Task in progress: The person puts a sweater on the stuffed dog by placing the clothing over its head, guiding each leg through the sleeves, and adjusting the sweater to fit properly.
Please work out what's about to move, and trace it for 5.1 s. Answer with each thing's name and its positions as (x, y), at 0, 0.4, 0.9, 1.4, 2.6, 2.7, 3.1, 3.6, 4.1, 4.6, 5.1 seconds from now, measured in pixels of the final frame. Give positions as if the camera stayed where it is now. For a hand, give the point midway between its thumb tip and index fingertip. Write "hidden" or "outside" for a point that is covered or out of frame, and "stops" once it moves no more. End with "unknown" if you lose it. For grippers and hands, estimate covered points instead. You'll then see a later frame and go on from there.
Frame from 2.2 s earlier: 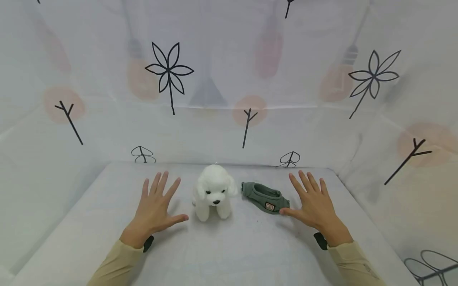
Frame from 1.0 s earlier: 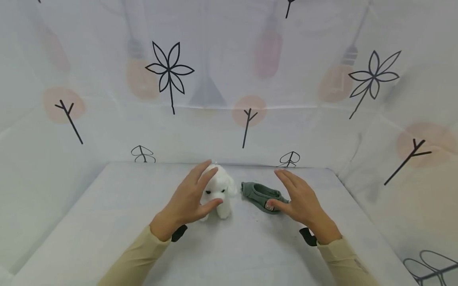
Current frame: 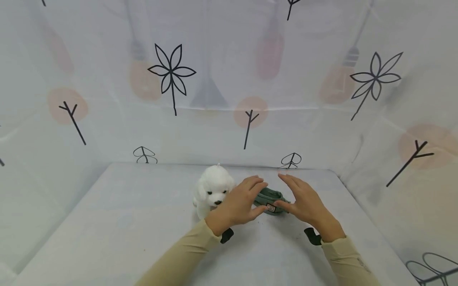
small green sweater: (268, 199) (268, 199) (269, 198) (268, 199) (274, 202) (274, 202) (274, 202) (265, 187) (229, 166) (215, 170) (215, 178)
left hand: (274, 197) (275, 197) (274, 195) (274, 199) (269, 201) (270, 201) (271, 203) (261, 190) (227, 168) (209, 170) (214, 185)
right hand: (285, 191) (284, 194) (280, 198) (278, 201) (289, 202) (290, 202) (292, 202) (285, 191) (252, 170) (235, 168) (228, 182)

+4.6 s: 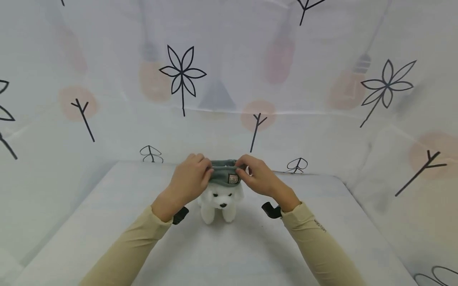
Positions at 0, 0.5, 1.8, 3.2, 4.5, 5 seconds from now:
white stuffed dog: (220, 197) (219, 196) (239, 192) (242, 193) (239, 190) (239, 188)
small green sweater: (224, 172) (223, 181) (242, 184) (244, 192) (240, 192) (240, 191)
left hand: (217, 171) (221, 187) (238, 190) (240, 193) (238, 187) (236, 186)
right hand: (242, 171) (236, 184) (255, 189) (260, 194) (256, 188) (256, 190)

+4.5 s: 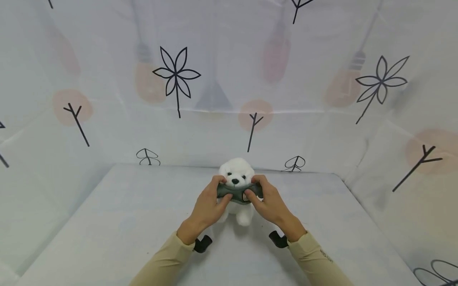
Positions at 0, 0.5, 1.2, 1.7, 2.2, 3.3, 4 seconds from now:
white stuffed dog: (236, 191) (236, 189) (231, 183) (232, 182) (238, 179) (231, 188) (231, 189)
small green sweater: (238, 193) (238, 192) (232, 185) (234, 182) (241, 178) (234, 180) (235, 186)
left hand: (235, 188) (234, 187) (226, 187) (229, 192) (235, 194) (234, 186) (237, 194)
right hand: (254, 189) (254, 191) (246, 197) (247, 195) (243, 198) (246, 203) (242, 202)

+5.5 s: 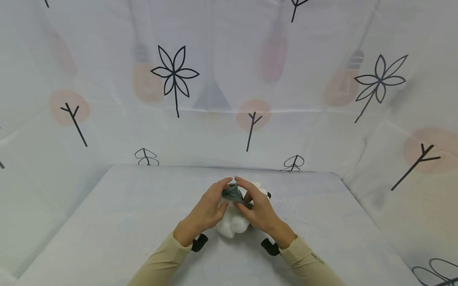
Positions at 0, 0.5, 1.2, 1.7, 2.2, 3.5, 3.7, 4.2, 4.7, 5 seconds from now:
small green sweater: (235, 195) (235, 199) (237, 199) (238, 204) (238, 208) (239, 209) (238, 208) (240, 212) (238, 208) (237, 207)
left hand: (236, 192) (237, 194) (238, 195) (235, 194) (237, 198) (235, 196) (234, 197) (237, 203) stops

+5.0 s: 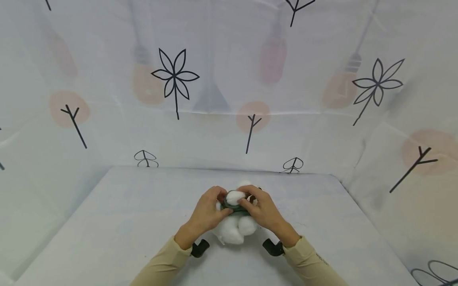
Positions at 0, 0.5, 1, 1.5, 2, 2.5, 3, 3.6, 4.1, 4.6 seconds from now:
white stuffed dog: (238, 214) (234, 210) (229, 207) (234, 207) (231, 207) (232, 207) (232, 207) (232, 208) (234, 210) (238, 214)
small green sweater: (237, 209) (236, 204) (229, 198) (231, 198) (234, 194) (238, 193) (237, 193) (239, 195) (239, 196) (241, 200)
left hand: (237, 203) (232, 195) (225, 190) (226, 196) (234, 197) (233, 196) (234, 197) (236, 199) stops
right hand: (244, 197) (240, 202) (240, 209) (251, 201) (248, 196) (250, 192) (248, 194) (245, 196) stops

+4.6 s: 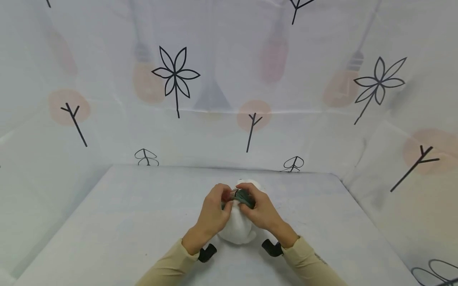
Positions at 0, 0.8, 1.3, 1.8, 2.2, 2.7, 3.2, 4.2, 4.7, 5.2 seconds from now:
white stuffed dog: (238, 213) (242, 212) (241, 212) (238, 212) (235, 214) (235, 214) (235, 214) (235, 214) (227, 199) (227, 202)
small green sweater: (242, 199) (242, 202) (239, 204) (237, 203) (234, 205) (233, 205) (233, 208) (234, 207) (231, 196) (230, 200)
right hand: (244, 197) (249, 196) (249, 197) (249, 196) (247, 197) (247, 197) (249, 202) (250, 200) (253, 193) (250, 199)

